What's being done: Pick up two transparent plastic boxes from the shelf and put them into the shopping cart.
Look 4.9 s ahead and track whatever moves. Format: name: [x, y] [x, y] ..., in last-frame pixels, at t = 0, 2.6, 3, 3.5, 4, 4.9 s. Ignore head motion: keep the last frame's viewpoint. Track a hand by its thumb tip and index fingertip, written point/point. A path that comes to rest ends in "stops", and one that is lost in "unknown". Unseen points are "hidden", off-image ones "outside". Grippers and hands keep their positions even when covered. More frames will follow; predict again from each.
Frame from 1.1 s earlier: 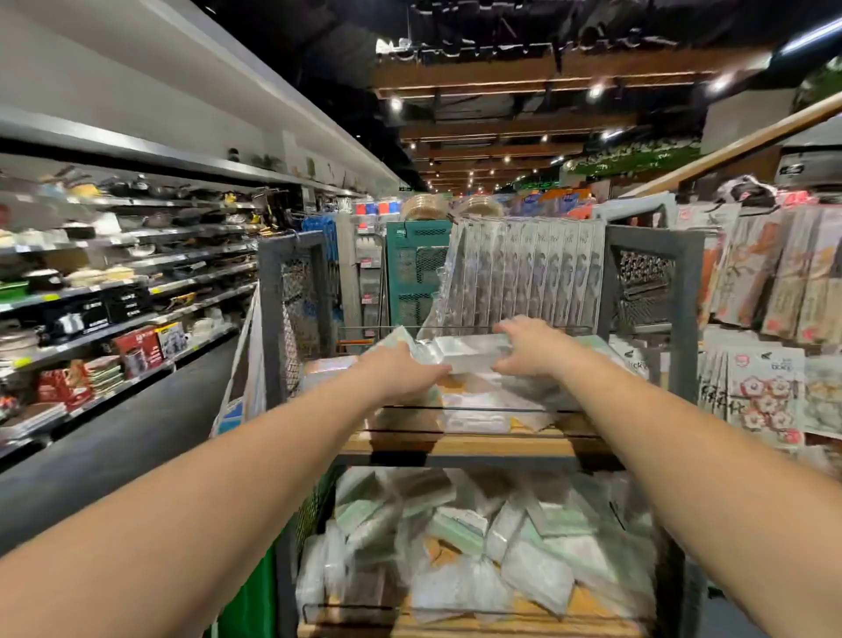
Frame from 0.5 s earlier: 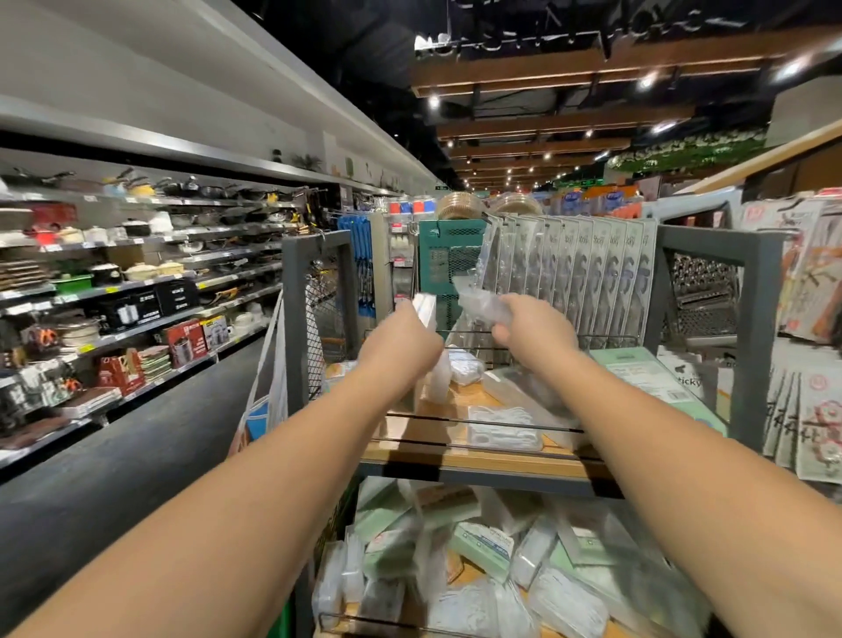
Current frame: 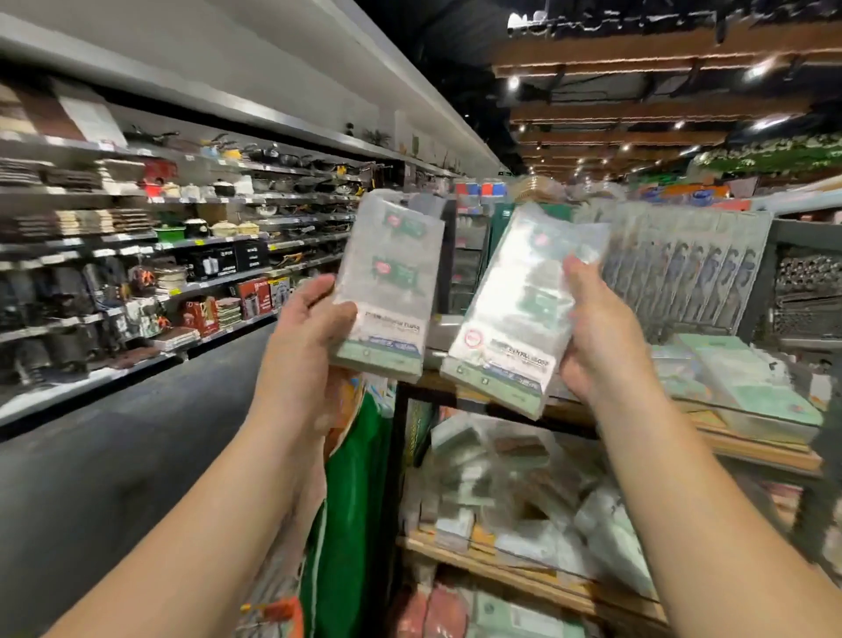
long clear box with green label: [388, 284] outside outside stops
long clear box with green label: [526, 309] outside outside stops
left hand: [353, 316]/[346, 280] outside outside outside [416, 520]/[417, 543] [612, 386]/[583, 375]
right hand: [556, 258]/[537, 263] outside outside outside [478, 546]/[471, 562] [680, 383]/[647, 342]

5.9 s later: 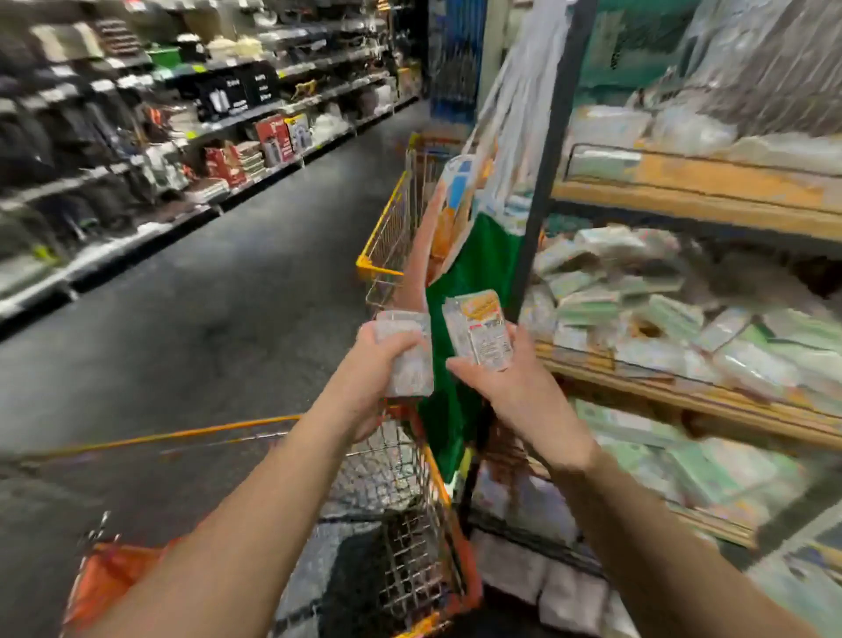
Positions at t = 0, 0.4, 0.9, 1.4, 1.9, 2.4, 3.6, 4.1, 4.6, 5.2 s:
small clear box with yellow label: [405, 353] [249, 464] [259, 529] [276, 525] [289, 521] stops
small clear box with yellow label: [479, 330] [281, 456] [288, 514] [327, 521] [316, 513] stops
long clear box with green label: hidden hidden hidden hidden hidden hidden [558, 264] [558, 264] [558, 283] [568, 278]
long clear box with green label: hidden hidden hidden hidden hidden hidden [632, 272] [632, 272] [629, 273] [653, 282]
left hand: [424, 336]/[421, 329] [260, 456]/[251, 462] [260, 547]/[252, 512] [305, 534]/[310, 520] [290, 543]/[292, 524] [278, 540]/[278, 539] [535, 340]/[533, 354] [596, 285]/[581, 277] [611, 245]/[576, 254] [618, 293]/[576, 268]
right hand: [452, 365]/[474, 339] [287, 457]/[275, 468] [288, 516]/[290, 527] [328, 525]/[333, 528] [325, 522]/[338, 515] [318, 534]/[331, 520] [595, 364]/[585, 362] [709, 318]/[719, 309] [632, 263]/[643, 298] [666, 292]/[704, 279]

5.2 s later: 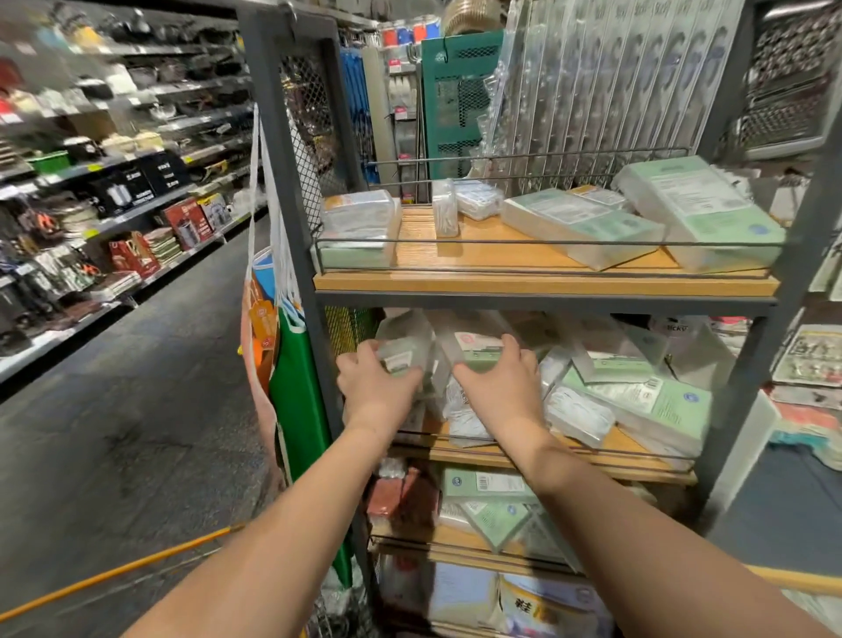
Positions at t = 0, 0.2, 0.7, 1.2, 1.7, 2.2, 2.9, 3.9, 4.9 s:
long clear box with green label: [403, 347] [395, 380] [249, 544] outside outside outside outside hidden hidden
long clear box with green label: [471, 342] [464, 366] [313, 525] outside outside outside outside hidden hidden
long clear box with green label: hidden hidden [378, 377] [378, 377] [378, 377] [378, 377] [378, 377] [378, 377] [435, 348]
long clear box with green label: [608, 353] [608, 353] [608, 353] [608, 353] [608, 353] [608, 353] [608, 353] [608, 353] [593, 341]
left hand: [417, 369]/[380, 346] [411, 423]/[368, 394] [209, 636]/[160, 621] outside outside outside outside [105, 624]/[118, 631] [446, 350]/[406, 347]
right hand: [458, 361]/[505, 336] [454, 416]/[504, 381] [258, 633]/[340, 561] outside outside outside outside [160, 629]/[161, 629] [576, 346]/[624, 349]

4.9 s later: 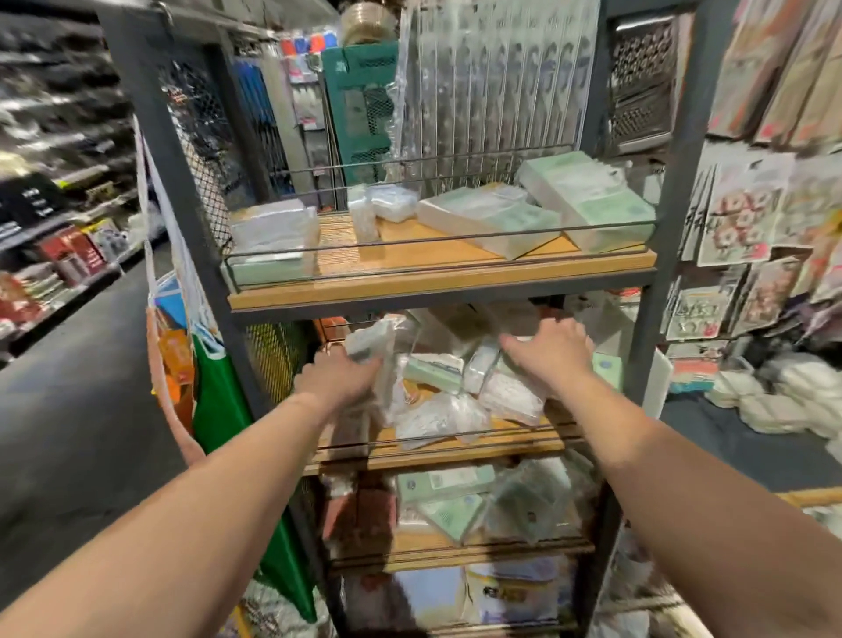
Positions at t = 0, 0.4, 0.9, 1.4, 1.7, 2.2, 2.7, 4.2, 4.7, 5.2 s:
long clear box with green label: [371, 353] [370, 350] [337, 386] outside outside outside outside hidden hidden hidden
long clear box with green label: [518, 325] [514, 328] [471, 375] outside outside outside outside hidden hidden hidden
small clear box with yellow label: hidden hidden hidden hidden hidden hidden hidden hidden [312, 449] [351, 421]
small clear box with yellow label: hidden hidden hidden hidden hidden hidden hidden hidden [354, 420] [387, 404]
left hand: [382, 353]/[342, 356] [385, 373]/[343, 364] [369, 421]/[314, 393] outside outside outside outside outside [311, 479]/[317, 490] [359, 417]/[347, 407]
right hand: [503, 331]/[545, 329] [506, 334]/[539, 343] [466, 409]/[527, 375] outside outside outside outside outside [396, 461]/[384, 457] [409, 393]/[385, 379]

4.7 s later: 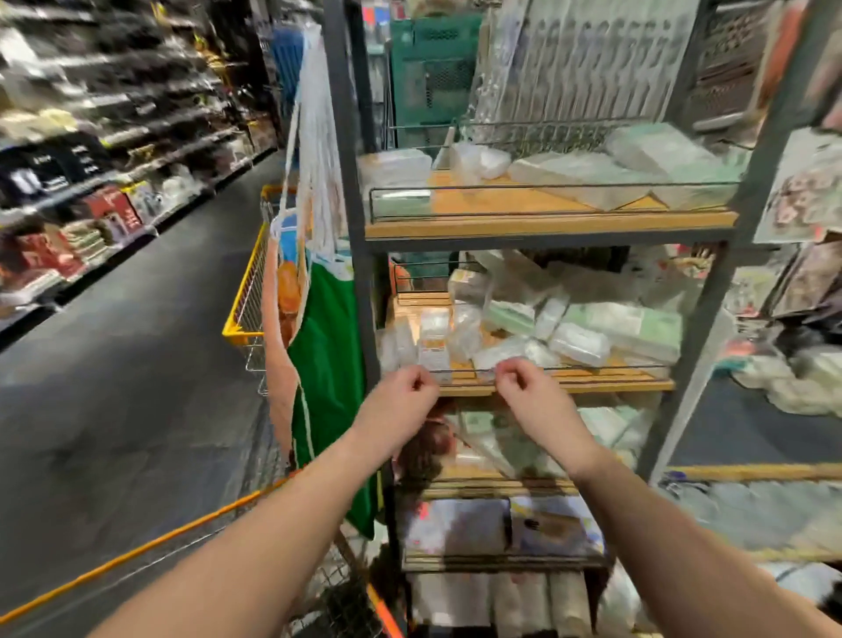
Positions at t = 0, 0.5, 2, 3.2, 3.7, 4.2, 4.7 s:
small clear box with yellow label: [433, 358] [442, 351] [439, 322] outside outside outside outside
small clear box with yellow label: [464, 339] [475, 339] [500, 323] outside outside outside outside
left hand: [433, 380]/[436, 391] [448, 349]/[435, 342] [466, 336]/[425, 309] outside outside outside [159, 634]/[170, 637]
right hand: [502, 373]/[489, 372] [496, 329]/[473, 318] [505, 338]/[511, 332] outside outside outside [195, 629]/outside

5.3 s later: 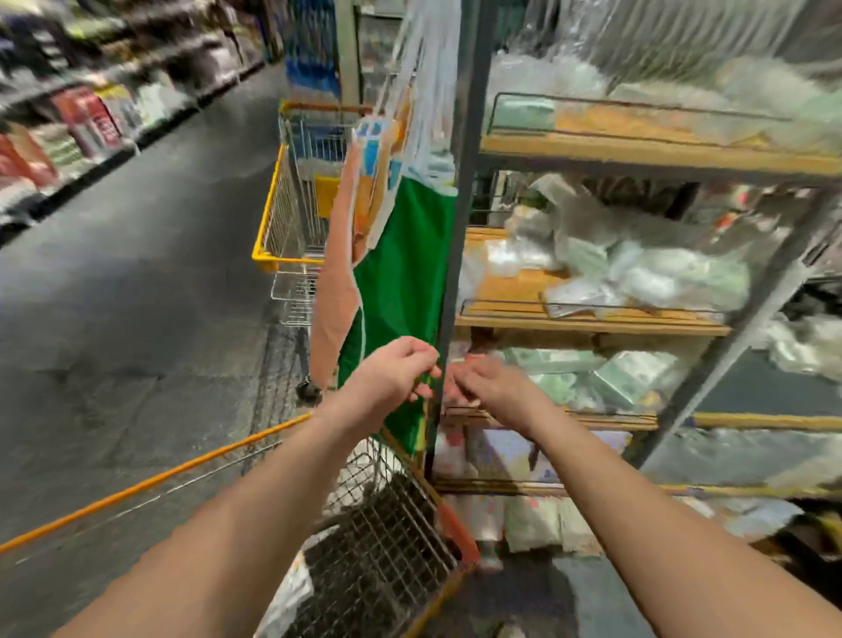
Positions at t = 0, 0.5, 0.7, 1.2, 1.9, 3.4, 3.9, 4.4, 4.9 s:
small clear box with yellow label: [471, 274] hidden hidden hidden [527, 285] [245, 562] [247, 544] [239, 545] hidden
small clear box with yellow label: [595, 292] hidden hidden hidden [574, 286] [280, 533] [276, 525] [269, 529] [239, 526]
left hand: [433, 354]/[437, 361] [529, 270]/[511, 260] [514, 266]/[494, 247] [490, 269]/[474, 255] [512, 291]/[492, 276] [243, 569]/[246, 568] [259, 561]/[250, 567] [250, 563]/[256, 561] [228, 527]/[234, 529]
right hand: [457, 375]/[452, 395] [608, 285]/[593, 277] [605, 293]/[581, 279] [592, 294]/[574, 278] [569, 297]/[536, 299] [290, 526]/[299, 526] [291, 525]/[300, 507] [274, 527]/[293, 521] [270, 498]/[274, 509]

